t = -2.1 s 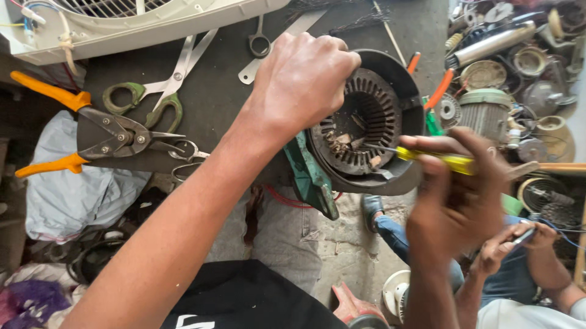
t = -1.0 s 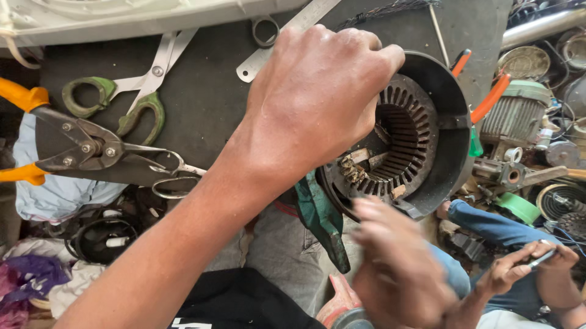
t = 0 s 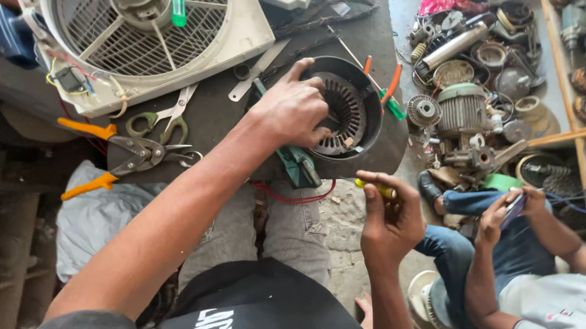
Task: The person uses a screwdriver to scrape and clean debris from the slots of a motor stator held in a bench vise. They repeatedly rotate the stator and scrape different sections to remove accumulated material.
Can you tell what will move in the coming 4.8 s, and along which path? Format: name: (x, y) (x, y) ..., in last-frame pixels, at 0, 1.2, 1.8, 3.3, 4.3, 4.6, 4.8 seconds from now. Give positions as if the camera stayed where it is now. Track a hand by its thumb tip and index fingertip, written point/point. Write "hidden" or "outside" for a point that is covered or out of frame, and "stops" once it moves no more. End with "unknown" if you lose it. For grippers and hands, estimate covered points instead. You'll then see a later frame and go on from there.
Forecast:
yellow-handled screwdriver: (368, 186) (380, 221) (375, 221) (418, 171) (359, 118) (353, 115) (361, 135)
motor stator in black and green housing: (333, 113) (324, 107) (327, 107) (322, 116) stops
left hand: (320, 139)/(304, 125) (314, 127)/(311, 107) (316, 112)/(319, 102) (339, 222)/(345, 220) (275, 118)/(273, 85) (277, 132)/(273, 104) (286, 140)/(285, 112)
right hand: (371, 186)/(383, 177) (380, 219)/(390, 208) (376, 219)/(386, 208) (430, 167)/(445, 167) (362, 124)/(376, 119) (360, 112)/(372, 107) (369, 135)/(381, 132)

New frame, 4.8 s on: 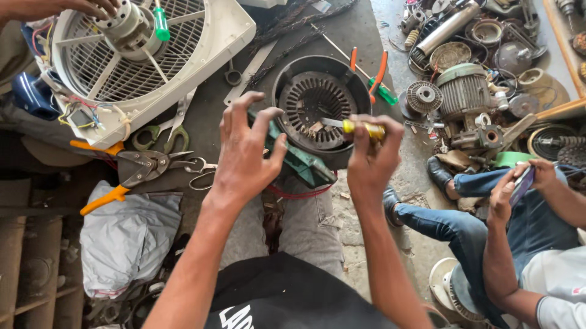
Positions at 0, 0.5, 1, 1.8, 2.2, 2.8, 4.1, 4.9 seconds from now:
yellow-handled screwdriver: (352, 127) (348, 144) (338, 127) (343, 129) (334, 131) (347, 133) (348, 118) (313, 131)
motor stator in black and green housing: (318, 110) (323, 109) (322, 110) (323, 106) (322, 107) (322, 108) (325, 105) (328, 102)
left hand: (279, 139)/(275, 113) (310, 122)/(310, 114) (300, 128)/(305, 123) (304, 124)/(306, 114) (300, 122)/(303, 116) (307, 131)/(308, 120) (294, 114)/(302, 109) (295, 108)/(298, 106)
right hand: (359, 126)/(371, 121) (353, 142)/(366, 139) (325, 124)/(341, 121) (343, 120)/(355, 119) (320, 124)/(335, 127) (354, 126)/(364, 125) (354, 112)/(370, 113) (313, 116)/(328, 122)

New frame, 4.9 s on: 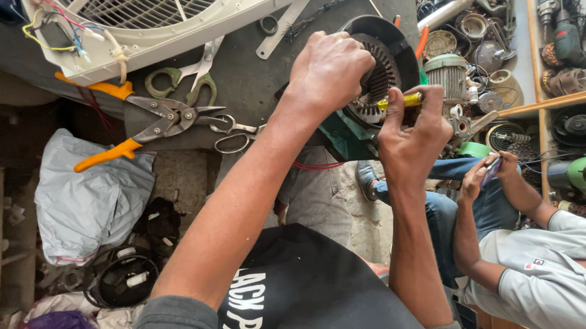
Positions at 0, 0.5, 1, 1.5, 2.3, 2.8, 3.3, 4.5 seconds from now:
yellow-handled screwdriver: (386, 103) (365, 102) (375, 94) (377, 93) (384, 87) (390, 93) (388, 94) (384, 89)
motor stator in black and green housing: (366, 77) (364, 78) (363, 81) (357, 79) (369, 73) (378, 73) (370, 74) (370, 70)
left hand: (350, 76)/(354, 75) (349, 81)/(358, 76) (349, 70)/(362, 68) (341, 69)/(354, 63) (350, 62)/(357, 61) (350, 61)/(362, 62) (343, 59)/(353, 63) (345, 62)/(353, 62)
right hand: (390, 87)/(407, 96) (359, 101)/(373, 103) (370, 88)/(382, 86) (375, 78)/(392, 79) (370, 85)/(389, 84) (394, 76)/(406, 79) (389, 84)/(405, 88) (369, 84)/(387, 84)

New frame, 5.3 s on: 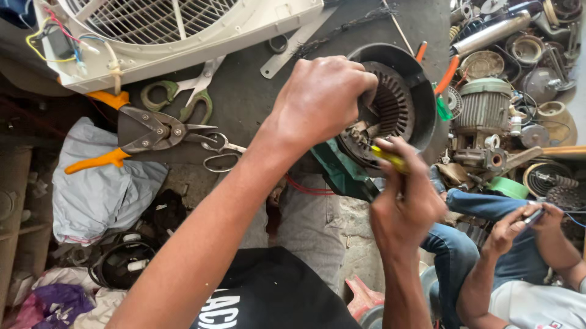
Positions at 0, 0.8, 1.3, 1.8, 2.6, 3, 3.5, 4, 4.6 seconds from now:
yellow-handled screwdriver: (381, 154) (400, 147) (390, 152) (382, 146) (378, 142) (371, 153) (369, 154) (382, 154) (398, 155)
left hand: (354, 91)/(365, 90) (357, 92)/(364, 96) (355, 92)/(363, 94) (353, 92)/(363, 91) (352, 92)/(362, 95) (351, 91)/(359, 91) (355, 112)/(356, 101) (353, 106)/(355, 99) (353, 120)/(358, 110)
right hand: (395, 158)/(404, 140) (401, 150)/(411, 138) (400, 149)/(416, 139) (391, 138)/(410, 127) (381, 139)/(393, 128) (374, 146)/(382, 132) (367, 151)/(370, 140) (342, 177)/(340, 171) (412, 143)/(421, 141)

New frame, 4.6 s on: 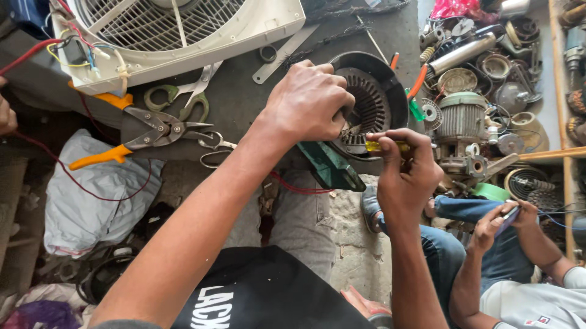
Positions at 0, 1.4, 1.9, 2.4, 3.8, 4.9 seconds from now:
yellow-handled screwdriver: (374, 146) (375, 133) (364, 136) hidden (379, 142) (372, 147)
left hand: (335, 121)/(339, 112) (332, 111)/(340, 108) (326, 112)/(339, 106) (331, 109)/(341, 107) (341, 134)/(352, 132) (330, 133)/(347, 133)
right hand: (385, 135)/(391, 133) (388, 132)/(393, 109) (374, 134)/(375, 109) (354, 166)/(339, 143) (388, 138)/(403, 126) (383, 147)/(395, 139)

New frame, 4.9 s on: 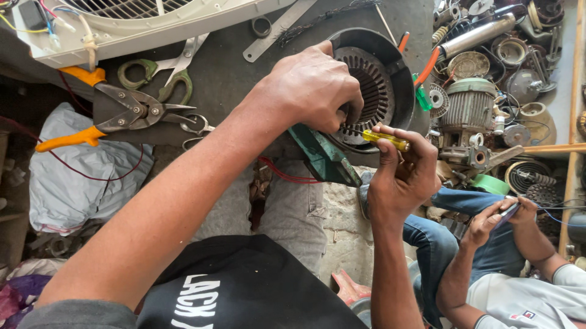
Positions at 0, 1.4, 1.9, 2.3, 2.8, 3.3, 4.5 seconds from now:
yellow-handled screwdriver: (371, 136) (402, 130) (393, 153) (400, 161) (396, 166) (415, 198) (384, 139)
motor stator in black and green housing: (355, 93) (358, 95) (359, 90) (358, 94) (351, 89) (351, 100) (371, 68)
left hand: (326, 118)/(345, 118) (332, 127)/(339, 117) (339, 116)/(346, 110) (363, 122)/(341, 102) (351, 108)/(348, 106) (380, 64)/(381, 57) (340, 124)/(358, 97)
right hand: (383, 137)/(398, 129) (425, 128)/(439, 122) (413, 154)/(426, 147) (419, 164)/(430, 157) (413, 166)/(425, 158) (436, 203)/(448, 195) (379, 143)/(410, 128)

